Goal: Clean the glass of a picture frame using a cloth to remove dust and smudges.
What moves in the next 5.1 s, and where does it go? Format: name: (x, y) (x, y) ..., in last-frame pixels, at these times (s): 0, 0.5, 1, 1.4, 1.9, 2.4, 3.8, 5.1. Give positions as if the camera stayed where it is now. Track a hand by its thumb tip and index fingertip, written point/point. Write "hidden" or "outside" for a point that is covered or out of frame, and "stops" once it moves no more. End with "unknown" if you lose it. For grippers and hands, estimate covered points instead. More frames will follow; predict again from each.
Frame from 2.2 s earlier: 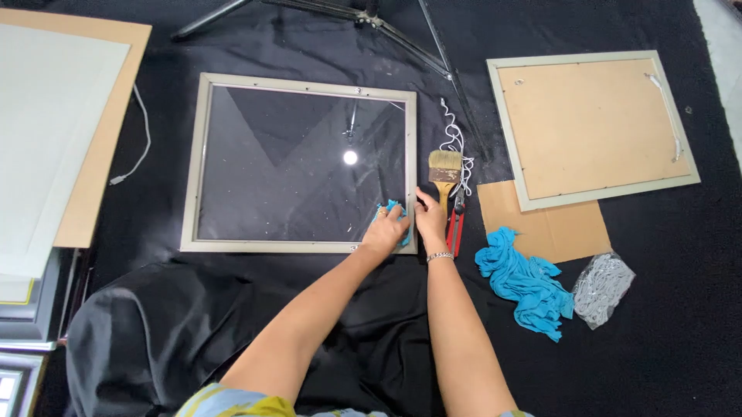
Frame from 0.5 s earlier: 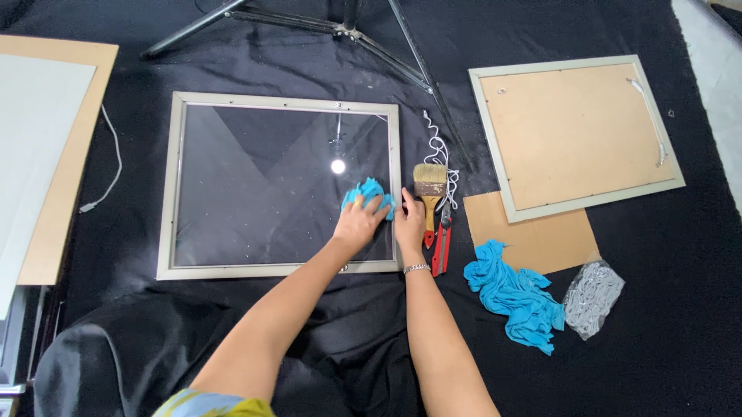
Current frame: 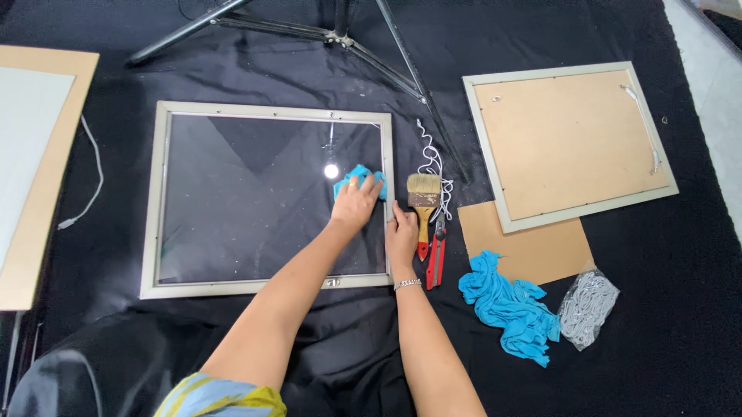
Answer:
small blue cleaning cloth: (359, 182) (362, 137) (330, 130) (275, 129) (186, 131) (181, 124) (354, 139) (357, 240)
left hand: (370, 194)/(380, 182) (371, 146)/(379, 130) (335, 140)/(343, 124) (281, 143)/(285, 124) (194, 144)/(190, 125) (185, 136)/(177, 121) (368, 151)/(378, 141) (380, 258)/(384, 253)

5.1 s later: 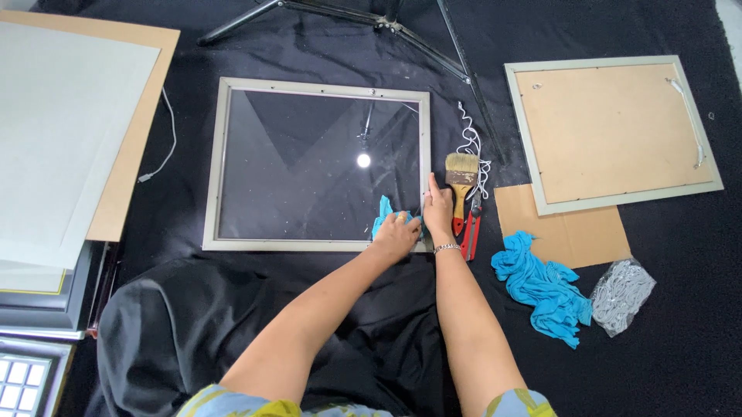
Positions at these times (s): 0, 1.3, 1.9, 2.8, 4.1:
small blue cleaning cloth: (391, 218) (264, 213) (247, 214) (245, 198) (247, 217)
left hand: (412, 236)/(416, 232) (260, 233)/(273, 225) (262, 211)/(255, 199) (222, 193)/(222, 186) (212, 193)/(216, 186)
right hand: (427, 194)/(430, 172) (421, 206)/(430, 191) (418, 208)/(427, 195) (243, 195)/(237, 193) (246, 234)/(233, 238)

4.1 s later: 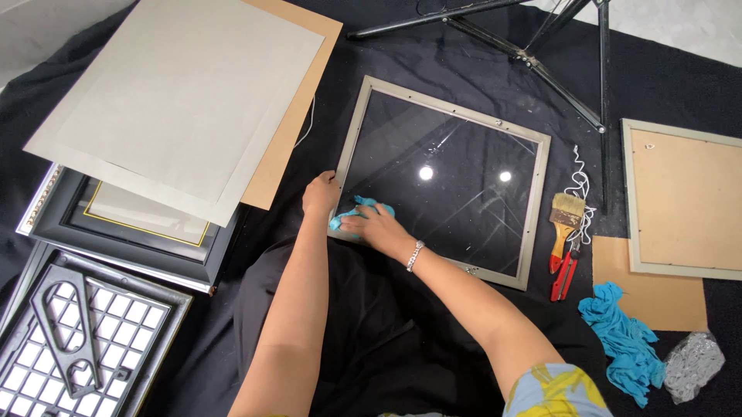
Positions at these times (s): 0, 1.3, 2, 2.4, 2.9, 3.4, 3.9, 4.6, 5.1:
small blue cleaning cloth: (362, 213) (365, 183) (377, 124) (379, 98) (387, 97) (462, 125) (521, 152) (373, 120) (458, 164)
right hand: (358, 229)/(345, 230) (342, 188)/(343, 180) (363, 134)/(365, 125) (370, 101)/(372, 94) (383, 103)/(383, 93) (457, 135)/(455, 121) (521, 157)/(533, 149) (352, 138)/(358, 122) (447, 178)/(451, 158)

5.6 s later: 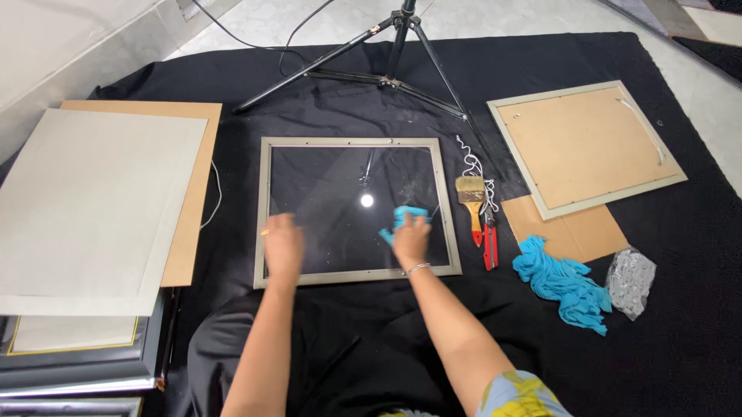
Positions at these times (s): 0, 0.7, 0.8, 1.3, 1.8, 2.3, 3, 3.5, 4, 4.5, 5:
small blue cleaning cloth: (407, 220) (372, 255) (372, 255) (372, 255) (369, 239) (357, 231) (287, 229) (403, 226) (392, 217) (287, 217) (405, 210)
left hand: (296, 232)/(291, 222) (333, 269)/(334, 260) (331, 268)/(332, 258) (338, 257)/(341, 245) (365, 243)/(359, 229) (361, 245)/(367, 229) (314, 235)/(295, 225) (421, 248)/(415, 224) (377, 230)/(387, 222) (298, 225)/(289, 220) (418, 230)/(419, 213)
right hand: (400, 229)/(406, 214) (423, 250)/(425, 239) (426, 254)/(426, 243) (431, 248)/(425, 239) (436, 236)/(434, 230) (443, 233)/(458, 224) (449, 240)/(451, 228) (446, 237)/(451, 222) stops

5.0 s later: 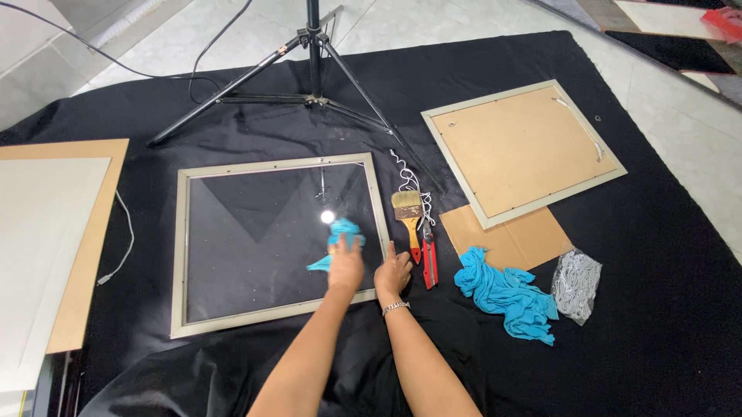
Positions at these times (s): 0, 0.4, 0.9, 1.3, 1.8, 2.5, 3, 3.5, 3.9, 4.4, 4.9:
small blue cleaning cloth: (343, 239) (341, 239) (198, 267) (254, 255) (371, 243) (198, 266) (254, 255) (373, 244) (304, 248) (206, 264) (315, 246)
left hand: (359, 258)/(360, 239) (334, 256)/(344, 247) (194, 296)/(203, 270) (276, 269)/(269, 258) (371, 263)/(381, 248) (201, 291)/(205, 266) (270, 275)/(263, 257) (375, 275)/(382, 249) (295, 265)/(310, 254) (211, 284)/(214, 266) (329, 266)/(328, 249)

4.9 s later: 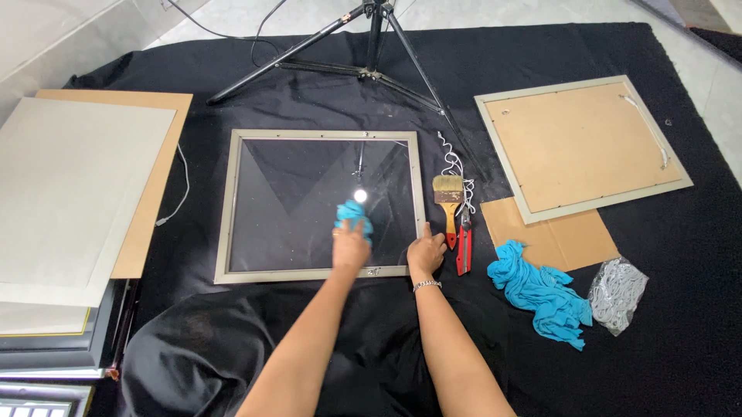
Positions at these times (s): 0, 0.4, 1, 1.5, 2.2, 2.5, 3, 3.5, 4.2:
small blue cleaning cloth: (352, 219) (405, 232) (247, 230) (325, 224) (389, 228) (288, 219) (271, 223) (364, 222) (317, 224)
left hand: (363, 241)/(364, 224) (396, 248)/(408, 242) (239, 250)/(249, 236) (322, 241)/(331, 230) (373, 243)/(385, 239) (271, 238)/(285, 230) (268, 244)/(274, 237) (369, 242)/(372, 234) (304, 241)/(317, 236)

